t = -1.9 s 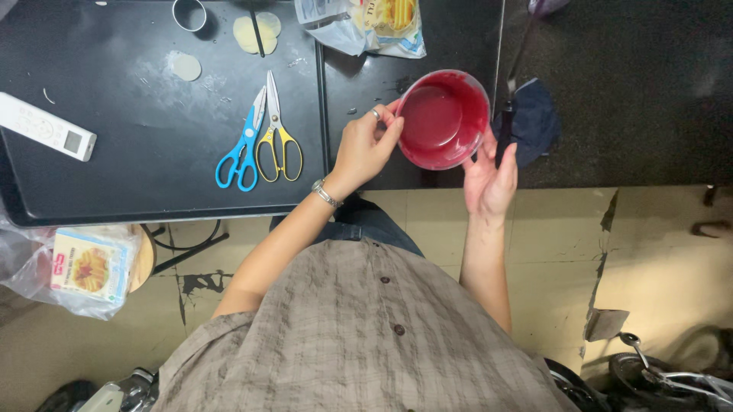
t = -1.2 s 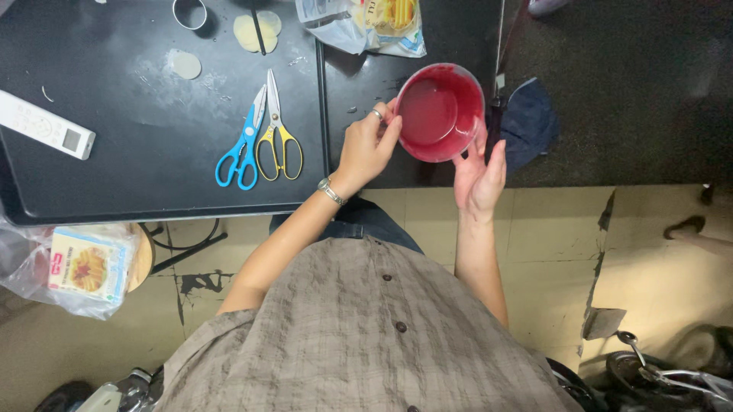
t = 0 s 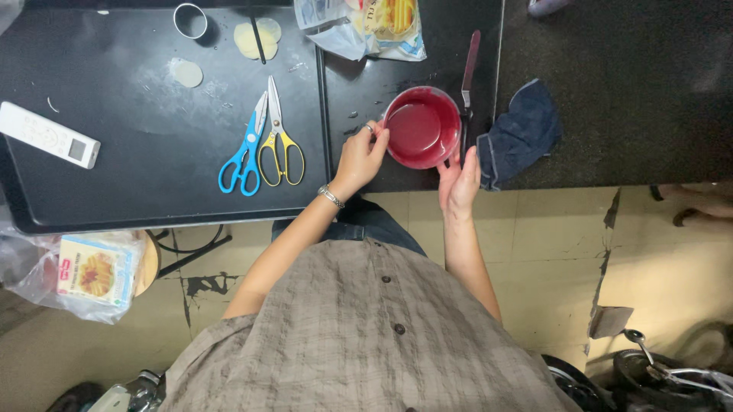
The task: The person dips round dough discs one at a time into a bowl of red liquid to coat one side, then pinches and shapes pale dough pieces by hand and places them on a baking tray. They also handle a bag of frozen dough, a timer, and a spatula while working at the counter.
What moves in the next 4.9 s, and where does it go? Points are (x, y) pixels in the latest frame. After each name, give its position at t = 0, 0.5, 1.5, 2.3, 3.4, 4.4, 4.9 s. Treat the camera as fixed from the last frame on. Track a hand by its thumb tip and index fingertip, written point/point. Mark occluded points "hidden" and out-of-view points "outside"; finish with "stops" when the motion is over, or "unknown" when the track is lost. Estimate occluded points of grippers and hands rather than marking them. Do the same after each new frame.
red plastic bowl: (421, 127) (424, 123) (456, 81) stops
black-handled offset spatula: (466, 98) (476, 104) (461, 84) (464, 77) stops
dark blue cloth: (521, 133) (521, 133) (521, 133) (477, 151) (514, 132) (512, 122) (512, 122)
blue-handled scissors: (246, 151) (246, 151) (246, 151) (246, 151) (255, 126) (283, 141) (268, 147)
yellow-handled scissors: (278, 136) (278, 136) (278, 136) (278, 136) (282, 129) (308, 102) (288, 93)
left hand: (387, 130)/(381, 137) (390, 125)/(385, 135) (423, 109)/(425, 103) (415, 188)/(412, 182) (271, 169)/(234, 144) (229, 268)/(230, 259) (179, 150)/(177, 141)
right hand: (479, 143)/(463, 145) (490, 150)/(473, 144) (479, 129)/(461, 139) (456, 163)/(474, 150) (498, 133)/(516, 120) (358, 212)/(365, 217) (256, 132)/(279, 93)

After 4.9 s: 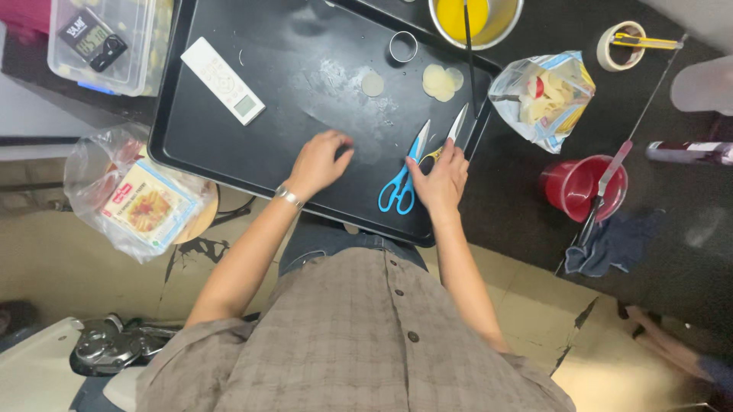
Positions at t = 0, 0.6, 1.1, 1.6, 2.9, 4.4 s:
yellow-handled scissors: (449, 140) (435, 160) stops
thin translucent dough disc: (372, 85) (405, 96) hidden hidden hidden hidden
bunch of thin dough discs: (441, 82) (441, 82) (442, 86) (443, 87) (430, 93) (409, 113)
left hand: (349, 153)/(348, 144) (407, 95)/(405, 86) (434, 90)/(444, 56) (438, 92)/(441, 79) (420, 102)/(423, 89) (401, 99)/(399, 95)
right hand: (412, 162)/(450, 140) (481, 128)/(494, 112) (445, 99)/(461, 65) (451, 84)/(455, 79) (421, 100)/(434, 80) (408, 112)/(404, 108)

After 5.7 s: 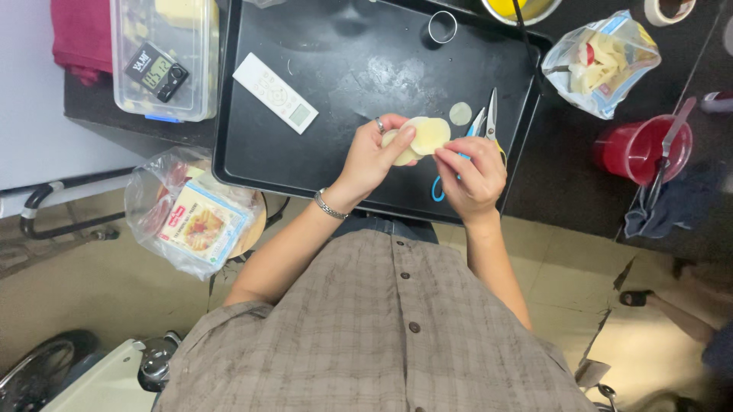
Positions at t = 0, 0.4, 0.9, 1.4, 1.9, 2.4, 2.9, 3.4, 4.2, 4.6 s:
white remote control: (275, 93) (275, 93) (275, 93) (275, 93) (275, 93) (275, 93) (289, 79) (289, 2) stops
bunch of thin dough discs: (419, 138) (439, 136) (467, 143) (462, 148) (417, 157) (448, 116) (578, 83) (590, 55) stops
left hand: (410, 130)/(417, 131) (437, 131)/(442, 128) (482, 141)/(482, 137) (480, 141)/(484, 137) (420, 142)/(427, 140) (367, 145)/(378, 128) (307, 104)/(333, 79) (308, 68)/(317, 47) (220, 14)/outside outside
right hand: (436, 152)/(442, 150) (471, 147)/(480, 144) (495, 155)/(516, 140) (539, 136)/(524, 128) (423, 155)/(424, 147) (451, 118)/(465, 101) (571, 93)/(599, 68) (477, 106)/(482, 112) outside (311, 44)/(315, 32)

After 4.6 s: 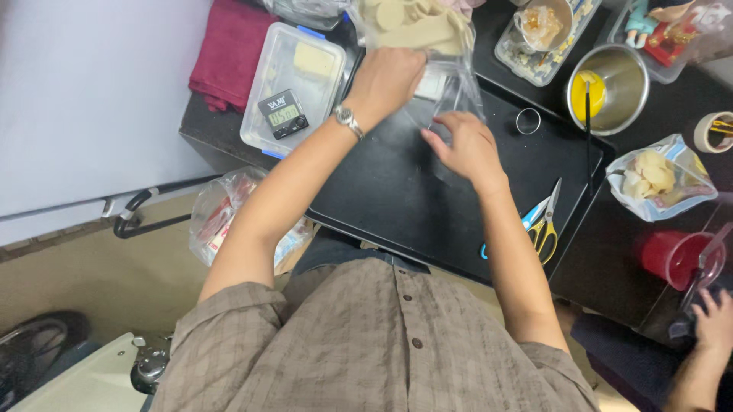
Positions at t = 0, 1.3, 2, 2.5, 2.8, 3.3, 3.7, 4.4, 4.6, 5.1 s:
clear zip bag of dough: (421, 46) (413, 50) (409, 47) (413, 59) (411, 77) (420, 82) (413, 123) stops
thick stack of dough discs: hidden hidden hidden (424, 137) (465, 196) (445, 185) (425, 175) (397, 194) (402, 198) (431, 215)
left hand: (415, 67)/(418, 62) (425, 122)/(429, 114) (409, 121)/(412, 112) (378, 137)/(390, 116) (357, 160)/(373, 147) (436, 122)/(451, 94) (421, 163)/(433, 158) (387, 201)/(385, 183) (398, 211)/(396, 194) (423, 236)/(420, 225)
right hand: (433, 127)/(438, 118) (393, 55)/(385, 31) (400, 66)/(400, 45) (408, 128)/(407, 127) (466, 173)/(460, 172) (445, 138)/(450, 133) (424, 183)/(427, 158) (393, 207)/(405, 185) (403, 218)/(407, 198) (436, 235)/(439, 225)

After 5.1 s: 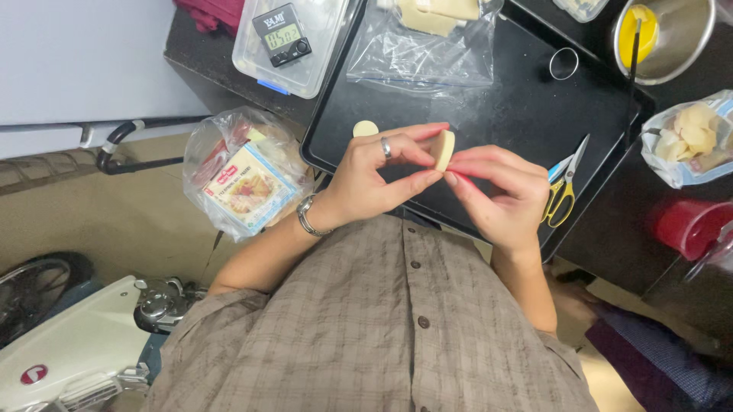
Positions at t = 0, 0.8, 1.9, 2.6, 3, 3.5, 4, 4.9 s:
thick stack of dough discs: (443, 150) (464, 164) (459, 160) (461, 159) (458, 169) (473, 160) (525, 165) (465, 182)
left hand: (432, 175)/(429, 162) (451, 191)/(454, 174) (450, 189)/(454, 173) (451, 188)/(455, 172) (438, 173)/(447, 167) (423, 150)/(453, 151) (414, 146)/(440, 149) (446, 194)/(452, 150)
right hand: (447, 174)/(451, 162) (470, 189)/(475, 178) (468, 187)/(475, 175) (469, 185)/(475, 174) (482, 190)/(488, 172) (467, 187)/(496, 136) (569, 166)/(525, 134) (447, 208)/(489, 164)

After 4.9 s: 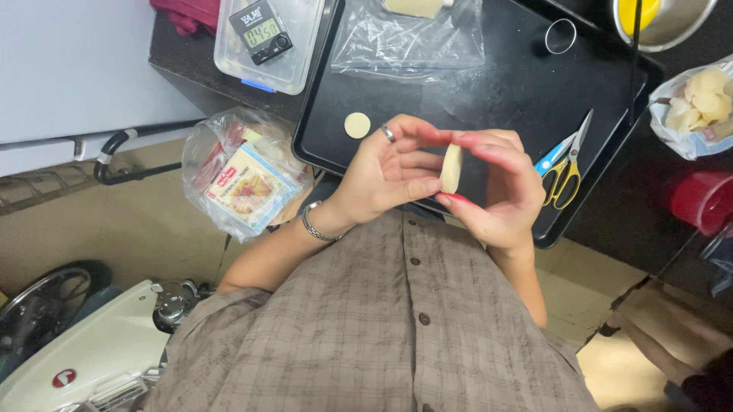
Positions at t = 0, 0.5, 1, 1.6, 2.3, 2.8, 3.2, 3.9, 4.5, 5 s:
thick stack of dough discs: (451, 168) (447, 164) (439, 160) (433, 172) (419, 180) (388, 130) (405, 132) (442, 154) stops
thin translucent dough disc: hidden hidden hidden (444, 179) (443, 171) (457, 131) (438, 129) (389, 122) stops
left hand: (432, 182)/(437, 136) (439, 193)/(435, 158) (435, 186)/(438, 138) (424, 187)/(433, 144) (401, 181)/(429, 150) (375, 136)/(389, 106) (399, 145)/(400, 108) (434, 180)/(434, 165) (436, 183)/(437, 168) (437, 182)/(439, 168)
right hand: (436, 196)/(474, 148) (448, 191)/(458, 177) (446, 175)/(454, 171) (452, 177)/(453, 170) (455, 169)/(457, 170) (461, 144)/(466, 139) (430, 140)/(432, 133) (452, 178)/(455, 165) stops

